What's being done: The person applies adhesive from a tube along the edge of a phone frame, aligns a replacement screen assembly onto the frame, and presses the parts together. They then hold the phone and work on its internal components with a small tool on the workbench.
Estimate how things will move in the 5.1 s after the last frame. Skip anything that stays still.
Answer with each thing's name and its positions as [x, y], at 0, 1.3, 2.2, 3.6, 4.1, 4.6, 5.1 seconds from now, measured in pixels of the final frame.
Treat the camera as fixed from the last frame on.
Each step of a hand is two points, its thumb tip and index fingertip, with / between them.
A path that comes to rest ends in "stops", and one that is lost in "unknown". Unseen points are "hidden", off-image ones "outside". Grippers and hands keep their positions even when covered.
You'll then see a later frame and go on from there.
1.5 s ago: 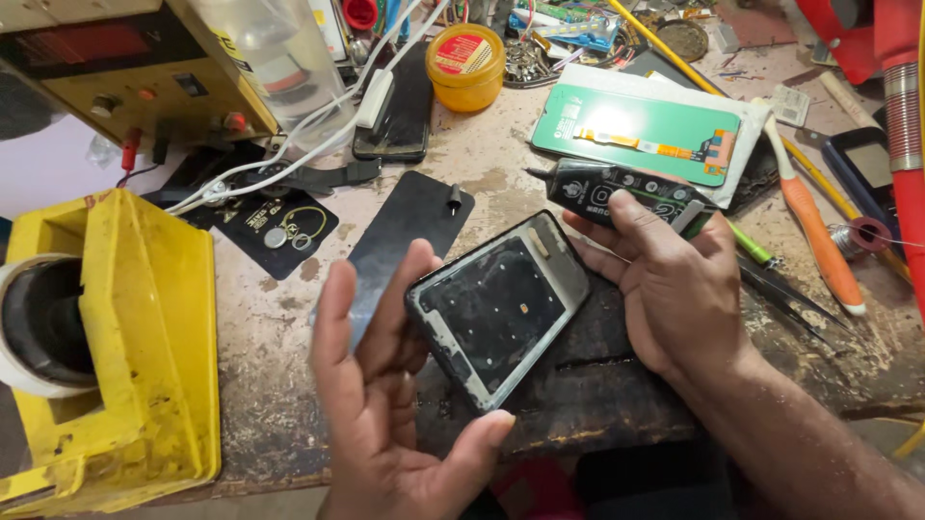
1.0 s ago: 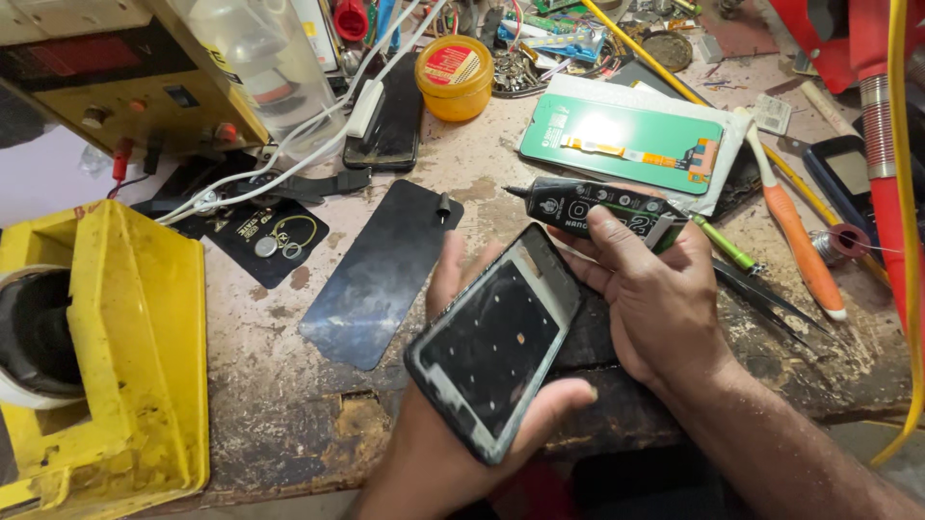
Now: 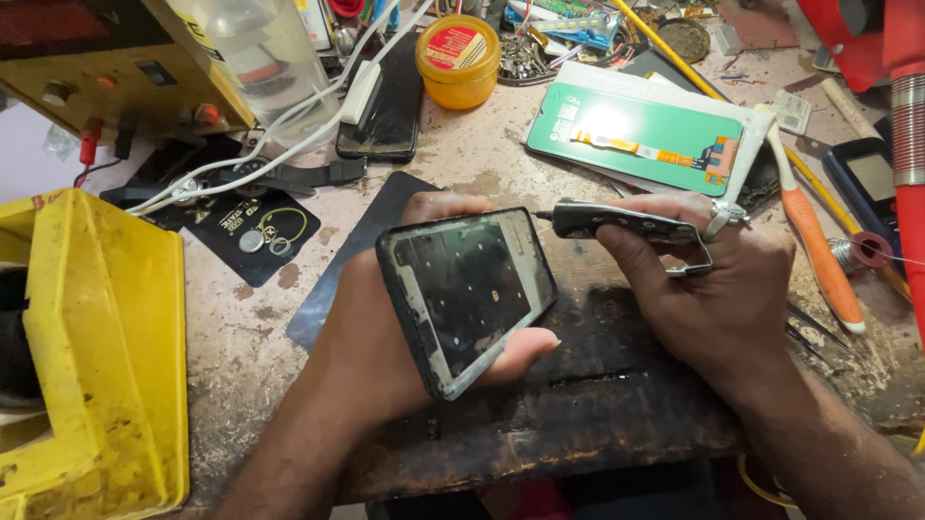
black phone frame: [467, 299] [484, 291] [495, 300] [457, 182] [460, 177] [452, 160] [447, 142]
black adhesive tube: [629, 225] [641, 212] [651, 227] [660, 139] stops
left hand: [539, 354]/[503, 288] [557, 341]/[519, 270] [569, 345]/[534, 274] [551, 240]/[500, 168] [547, 228]/[501, 159] [539, 208]/[483, 154] [531, 187]/[481, 136]
right hand: [607, 235]/[626, 207] [621, 222]/[633, 193] [634, 235]/[653, 205] [635, 143]/[650, 109] [637, 157]/[650, 126] [638, 161]/[655, 130] [636, 150]/[653, 122]

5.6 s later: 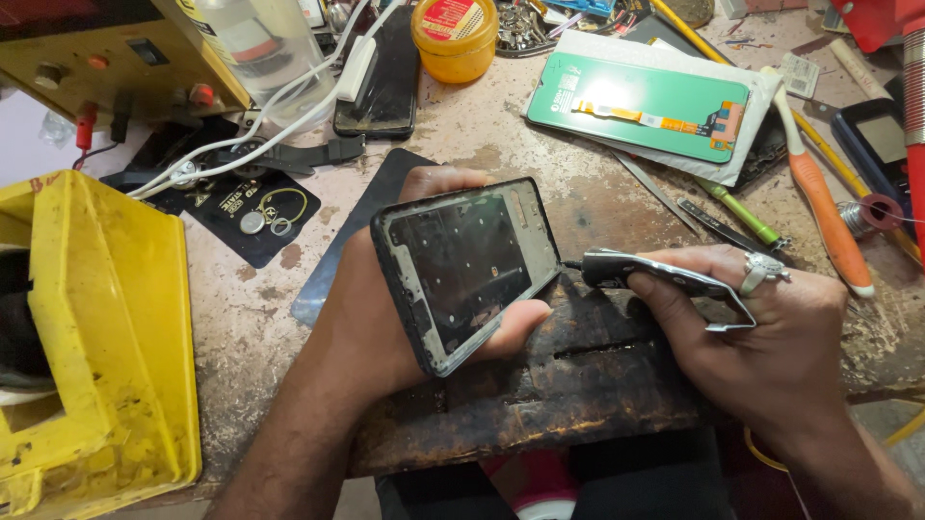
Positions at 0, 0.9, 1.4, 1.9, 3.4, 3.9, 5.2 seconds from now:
black phone frame: [467, 273] [491, 267] [561, 309] [557, 316] [524, 265] stops
black adhesive tube: [663, 276] [735, 244] [673, 257] [659, 254] [687, 174] [603, 159] [595, 166]
left hand: [541, 321]/[499, 257] [577, 330]/[474, 180] [585, 388]/[516, 247] [433, 298]/[550, 281] [502, 247]/[487, 140] [489, 247]/[497, 157] [493, 249]/[500, 159]
right hand: [640, 278]/[652, 257] [737, 241]/[708, 221] [690, 257]/[645, 245] [676, 252]/[612, 237] [667, 175]/[661, 152] [583, 168]/[590, 134] [576, 176]/[583, 144]

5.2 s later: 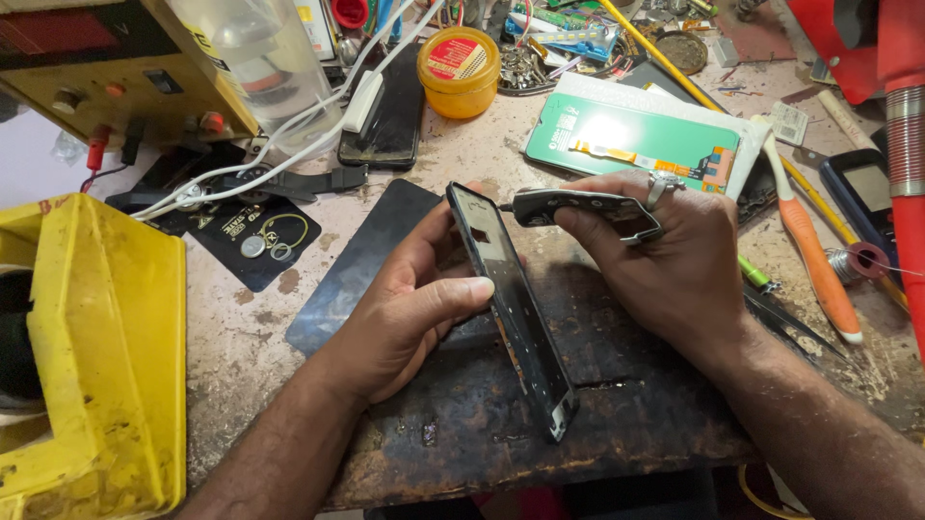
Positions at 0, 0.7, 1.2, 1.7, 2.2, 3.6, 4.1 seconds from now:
black adhesive tube: [582, 208] [586, 220] [592, 235] [599, 249] [607, 263] [634, 309] [646, 328]
right hand: [565, 218]/[572, 186] [567, 226]/[578, 200] [571, 242]/[582, 209] [576, 256]/[592, 230] [588, 276]/[596, 245] [611, 312]/[619, 292] [621, 330]/[631, 309]

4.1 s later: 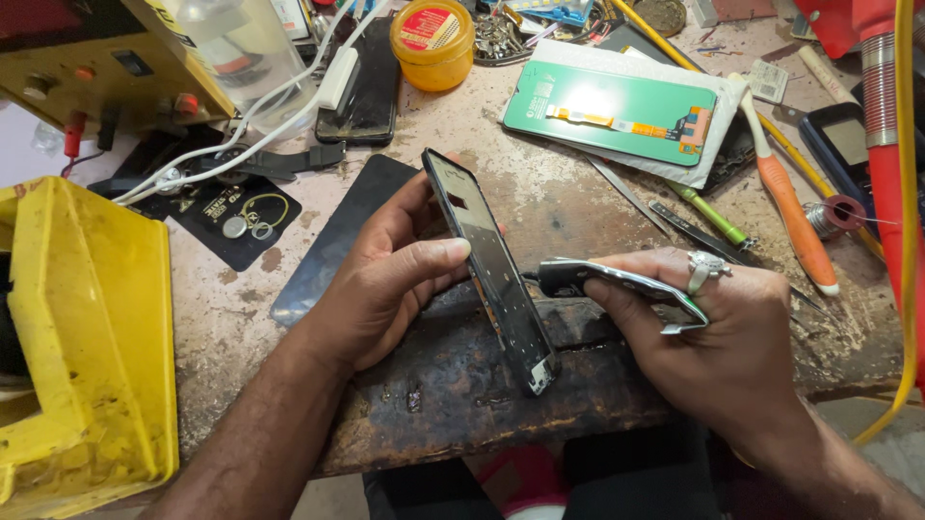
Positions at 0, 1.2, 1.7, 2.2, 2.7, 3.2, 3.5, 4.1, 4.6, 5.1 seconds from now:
black phone frame: [490, 267] [491, 267] [490, 265] [489, 265] [465, 232] stops
black adhesive tube: [619, 283] [643, 317] [652, 330] [663, 348] [658, 341] [654, 308] [650, 308] [655, 316] stops
left hand: [455, 246]/[472, 177] [456, 247]/[470, 169] [455, 246]/[471, 170] [456, 247]/[470, 168] [434, 231]/[437, 127] [433, 234]/[435, 118] stops
right hand: [595, 287]/[604, 266] [616, 322]/[628, 299] [624, 336]/[632, 310] [634, 350]/[638, 325] [628, 339]/[635, 316] [621, 312]/[635, 290] [617, 307]/[629, 287] [623, 315]/[634, 298] stops

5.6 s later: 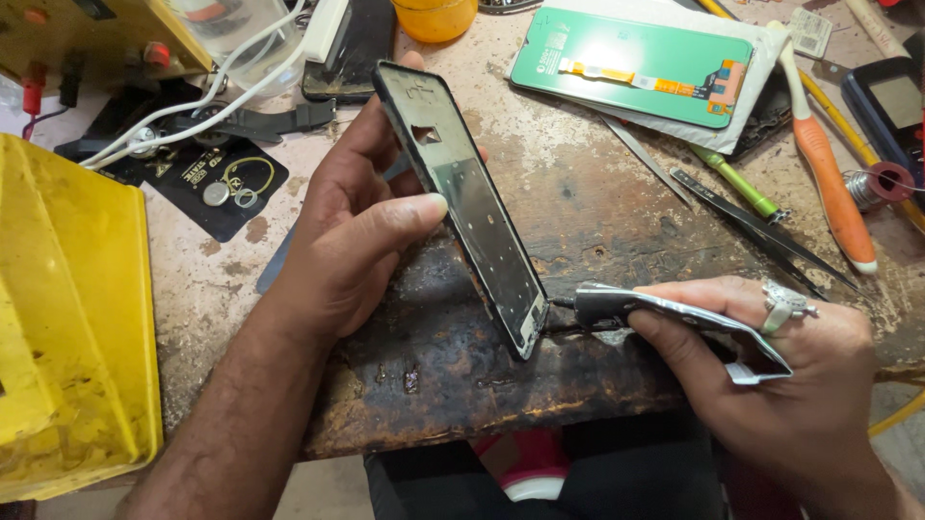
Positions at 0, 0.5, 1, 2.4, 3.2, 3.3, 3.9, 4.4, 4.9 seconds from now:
black phone frame: [462, 207] [459, 213] [472, 208] [537, 262] [566, 237] stops
black adhesive tube: [679, 318] [683, 324] [857, 258] [834, 238] [838, 234] [837, 234] [833, 232] [823, 45] outside
left hand: [428, 216]/[427, 76] [425, 230]/[413, 64] [446, 228]/[387, 77] [501, 322]/[371, 119] [475, 297]/[347, 156] [454, 304]/[359, 191] [363, 151]/[362, 125] [455, 4]/outside outside
right hand: [643, 320]/[657, 294] [646, 324]/[660, 302] [853, 261]/[830, 219] [861, 244]/[855, 209] [883, 279]/[877, 225] [864, 274]/[872, 228] [848, 260]/[836, 222] [829, 142]/[890, 33] [379, 122]/[393, 94]

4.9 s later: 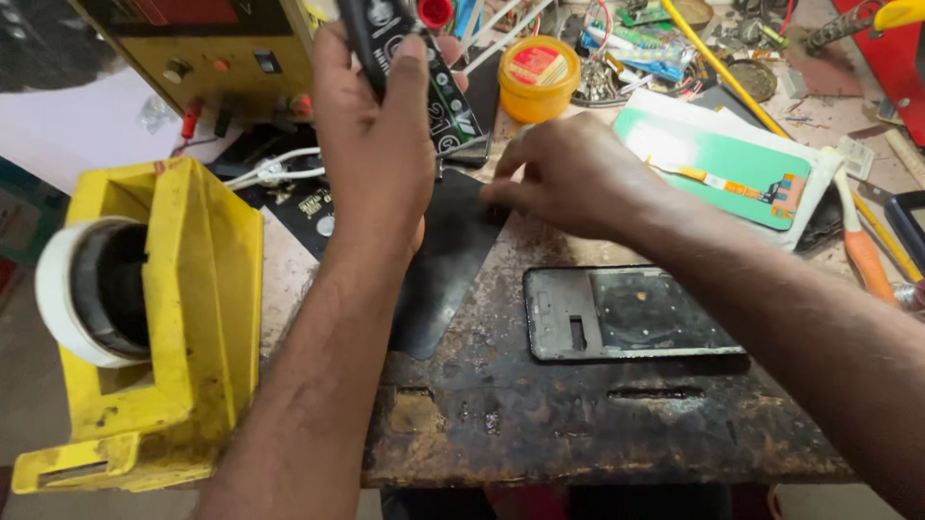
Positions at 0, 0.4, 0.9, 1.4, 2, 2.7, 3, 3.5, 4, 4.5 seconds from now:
black adhesive tube: [412, 72] [455, 108] [567, 165] [556, 177] [560, 183] stops
small black tube cap: hidden hidden [714, 68] [648, 130] [636, 137] stops
left hand: [415, 45]/[401, 23] [495, 55]/[469, 61] [611, 180]/[587, 145] [598, 183]/[563, 167] [596, 189]/[567, 167] [598, 198]/[571, 171] stops
right hand: [489, 190]/[500, 168] [563, 138]/[565, 128] [731, 68]/[721, 51] [661, 131]/[649, 116] [650, 139]/[638, 125] [648, 137]/[638, 122] [643, 136]/[641, 121] [639, 141]/[641, 127] [654, 134]/[646, 130] [647, 139]/[643, 128]

